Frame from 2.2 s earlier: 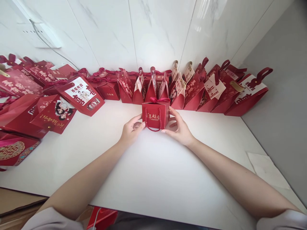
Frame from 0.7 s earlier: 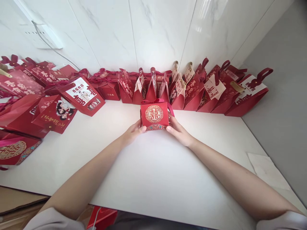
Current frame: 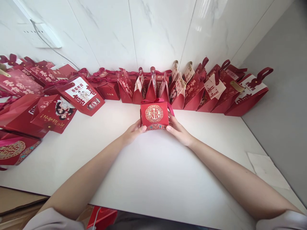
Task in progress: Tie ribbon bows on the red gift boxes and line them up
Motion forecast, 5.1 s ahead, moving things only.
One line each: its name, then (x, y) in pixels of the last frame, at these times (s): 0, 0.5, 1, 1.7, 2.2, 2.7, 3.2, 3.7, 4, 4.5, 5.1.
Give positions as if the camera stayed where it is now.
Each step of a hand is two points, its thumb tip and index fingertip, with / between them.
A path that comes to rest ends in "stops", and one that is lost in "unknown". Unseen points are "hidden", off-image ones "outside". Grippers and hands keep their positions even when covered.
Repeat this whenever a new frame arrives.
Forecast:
red gift box with pink bow and gold emblem: (154, 116) (154, 116) (153, 115) (154, 117) (154, 117) (154, 118) (149, 122) (152, 123) (155, 125) (154, 126) (145, 122)
right hand: (166, 127)/(164, 110) (166, 127)/(164, 110) (167, 129)/(163, 111) (166, 125)/(160, 115) (167, 123)/(162, 114) (165, 131)/(164, 116) (164, 137)/(163, 125) (160, 141)/(165, 111) unknown

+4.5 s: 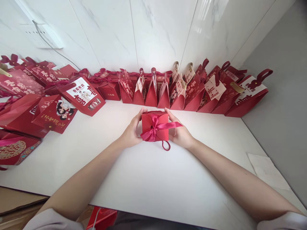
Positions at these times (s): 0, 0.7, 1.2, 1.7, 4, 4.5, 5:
red gift box with pink bow and gold emblem: (155, 127) (146, 122) (145, 129) (144, 135) hidden hidden hidden
left hand: (151, 138)/(146, 110) (125, 111)/(134, 110) (133, 113)/(141, 114) (149, 137)/(155, 108) unknown
right hand: (162, 134)/(167, 110) (169, 124)/(168, 117) (169, 127)/(162, 116) (166, 125)/(161, 127) (162, 137)/(159, 136) (164, 139)/(162, 136) (167, 139)/(166, 135)

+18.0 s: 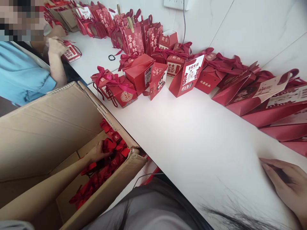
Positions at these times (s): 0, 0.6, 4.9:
left hand: (112, 152)/(106, 143) (108, 158)/(103, 149) unknown

